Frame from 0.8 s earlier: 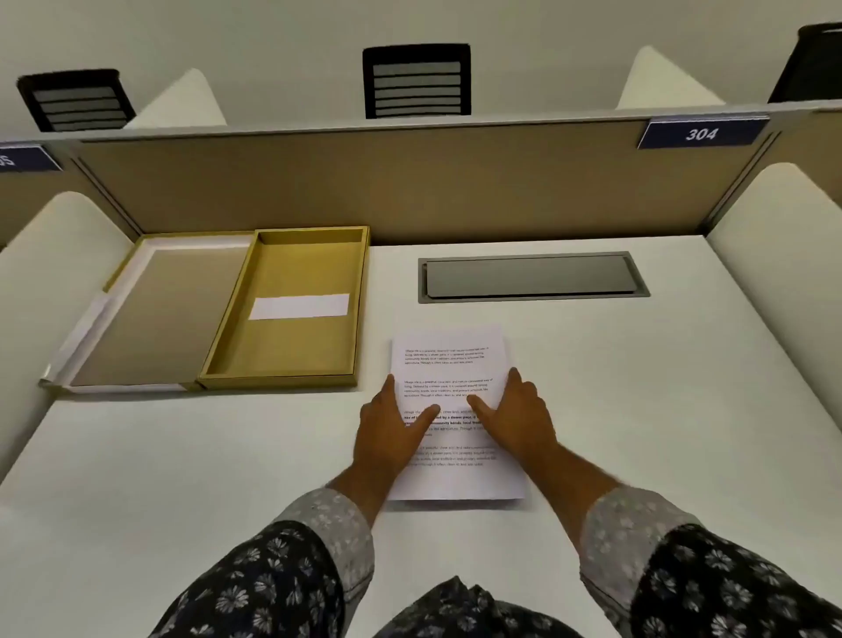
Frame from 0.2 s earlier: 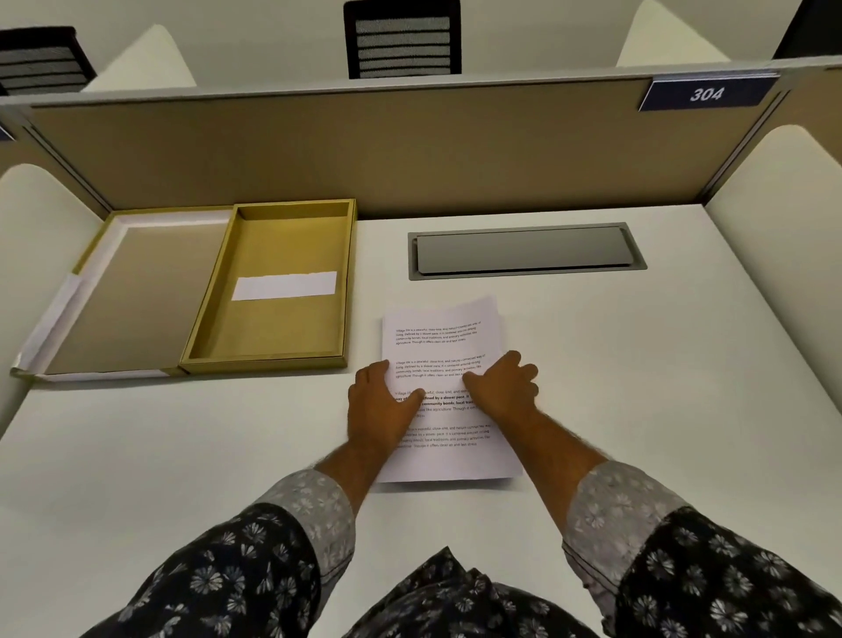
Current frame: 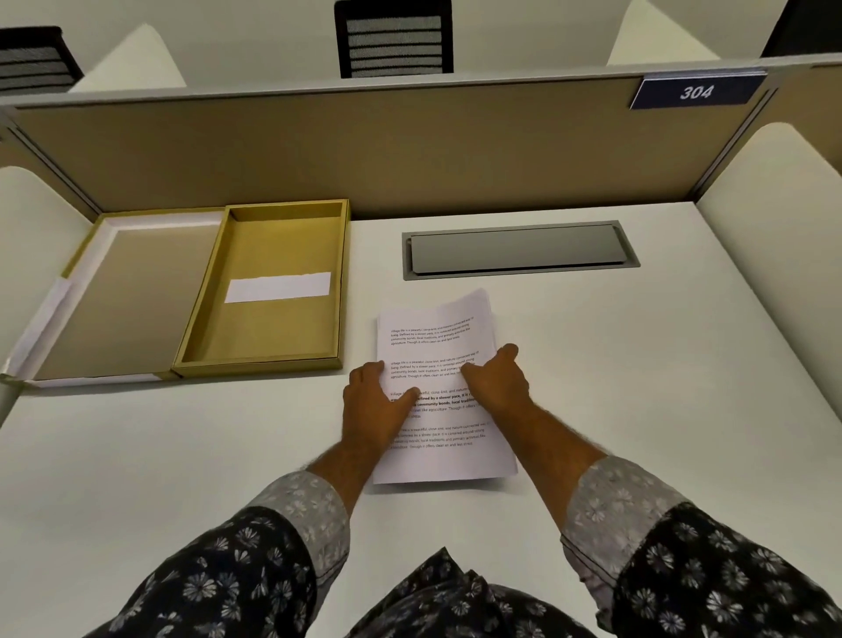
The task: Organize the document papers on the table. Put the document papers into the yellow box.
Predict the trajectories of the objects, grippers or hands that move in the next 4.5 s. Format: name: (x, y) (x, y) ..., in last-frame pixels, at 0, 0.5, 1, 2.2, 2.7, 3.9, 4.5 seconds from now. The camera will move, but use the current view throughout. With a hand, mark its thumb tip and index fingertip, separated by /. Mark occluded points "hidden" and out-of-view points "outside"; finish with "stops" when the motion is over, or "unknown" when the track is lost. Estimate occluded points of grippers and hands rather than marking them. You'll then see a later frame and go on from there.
stack of printed white papers: (438, 388) (442, 390) (449, 381) (447, 377) (323, 299) (288, 287) (274, 288)
left hand: (417, 390)/(382, 365) (406, 398)/(379, 365) (400, 394)/(383, 363) (401, 457)/(400, 435) (270, 367)/(259, 337) (224, 318)/(221, 290) (225, 342)/(213, 329)
right hand: (463, 366)/(492, 359) (474, 382)/(487, 371) (494, 390)/(496, 363) (494, 450)/(492, 412) (361, 367)/(360, 338) (303, 329)/(320, 307) (296, 345)/(315, 324)

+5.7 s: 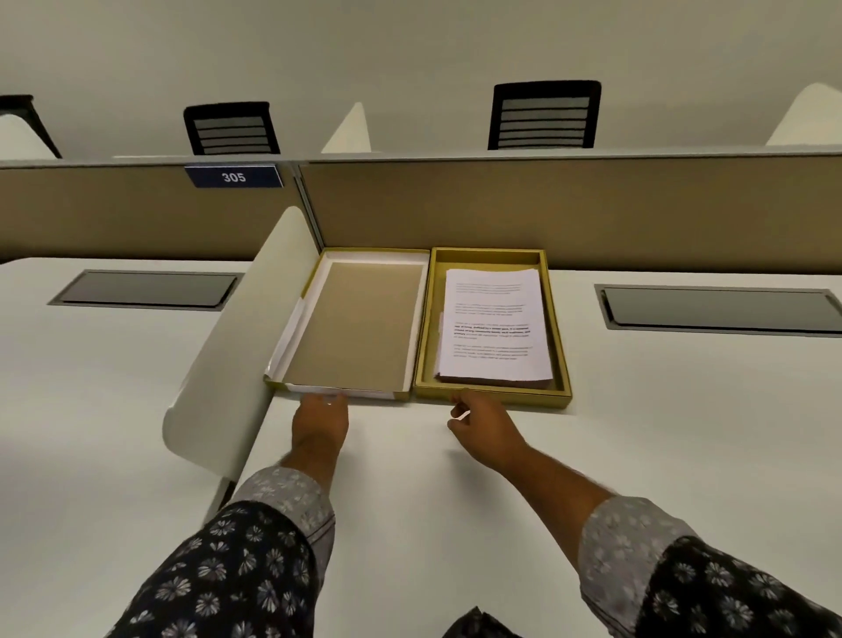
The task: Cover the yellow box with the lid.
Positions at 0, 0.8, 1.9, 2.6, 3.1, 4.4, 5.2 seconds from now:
yellow box lid: (355, 322) (350, 318) (476, 329) (489, 325) (489, 318) (490, 332) (488, 325)
left hand: (338, 390)/(318, 401) (298, 369)/(277, 363) (437, 391)/(413, 373) (426, 388)/(413, 361) (428, 367)/(420, 343) (461, 319)/(432, 295) (450, 365)/(431, 337)
right hand: (444, 422)/(445, 404) (379, 415)/(396, 393) (553, 375)/(558, 379) (561, 391)/(564, 386) (556, 377)/(557, 376) (528, 329)/(545, 301) (539, 378)/(551, 355)

